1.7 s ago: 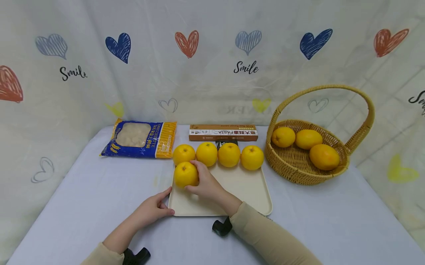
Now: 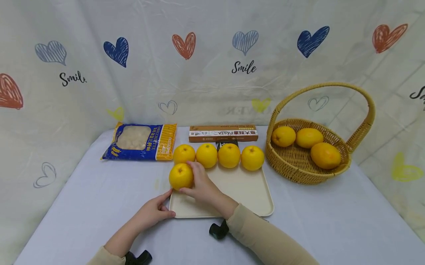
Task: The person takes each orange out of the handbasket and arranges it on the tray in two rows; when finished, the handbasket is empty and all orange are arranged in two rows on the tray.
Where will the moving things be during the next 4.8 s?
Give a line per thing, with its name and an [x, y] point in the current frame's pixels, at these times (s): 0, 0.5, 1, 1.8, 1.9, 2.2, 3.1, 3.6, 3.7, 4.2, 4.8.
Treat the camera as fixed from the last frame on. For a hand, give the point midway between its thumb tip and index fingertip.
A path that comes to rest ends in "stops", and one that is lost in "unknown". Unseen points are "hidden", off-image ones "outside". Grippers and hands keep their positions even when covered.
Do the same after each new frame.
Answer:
orange: [325, 155] [325, 155] [325, 155] [323, 151] [323, 151] [322, 152] [321, 152] [319, 148] [318, 147] [310, 142] [308, 142]
right hand: [188, 176] [215, 164] [289, 147] [321, 145] [321, 146] [321, 148] [322, 149] [321, 144] [320, 143] [315, 141] [315, 141]

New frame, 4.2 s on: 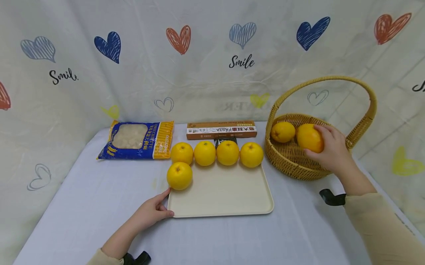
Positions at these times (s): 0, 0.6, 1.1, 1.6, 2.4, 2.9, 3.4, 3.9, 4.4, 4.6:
orange: [311, 138] [309, 139] [299, 144] [287, 144] [248, 156] [236, 162] [221, 167] [208, 172] [206, 174] [206, 174]
right hand: [316, 138] [316, 138] [307, 141] [294, 144] [253, 156] [240, 158] [225, 166] [214, 171] [211, 173] [211, 173]

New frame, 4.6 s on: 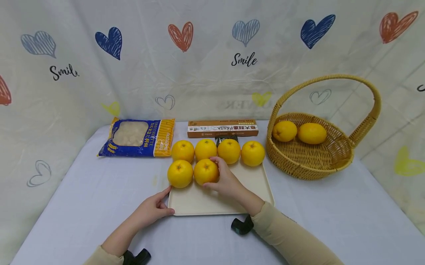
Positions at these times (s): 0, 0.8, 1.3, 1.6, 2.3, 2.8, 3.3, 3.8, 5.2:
right hand: [212, 172] [216, 169] [275, 140] [293, 134] [289, 133] [288, 133] [287, 135] [288, 136] [298, 132]

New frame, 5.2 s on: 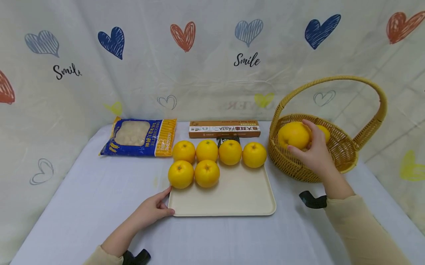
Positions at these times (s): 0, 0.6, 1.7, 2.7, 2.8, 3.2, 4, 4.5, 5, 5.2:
orange: [294, 136] [279, 144] [255, 159] [235, 172] stops
right hand: [301, 134] [286, 140] [261, 158] [241, 166] [240, 167] [239, 167] [239, 168] [245, 168] [312, 136] [317, 135]

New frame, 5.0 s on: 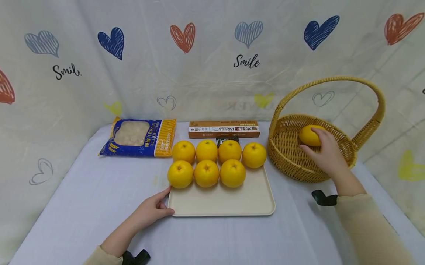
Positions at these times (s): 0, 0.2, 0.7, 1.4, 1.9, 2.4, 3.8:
right hand: [311, 137] [316, 136] [315, 136] [318, 140] [318, 137] [319, 140] [323, 132]

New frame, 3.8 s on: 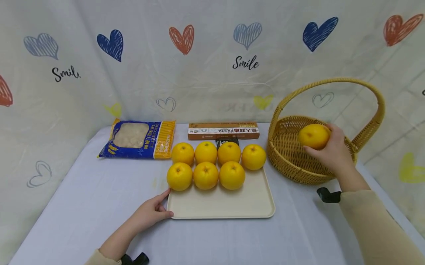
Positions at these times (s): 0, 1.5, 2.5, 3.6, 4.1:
orange: [315, 137] [305, 135] [293, 144] [274, 158] [268, 165]
right hand: [322, 134] [315, 136] [305, 137] [280, 157] [273, 164]

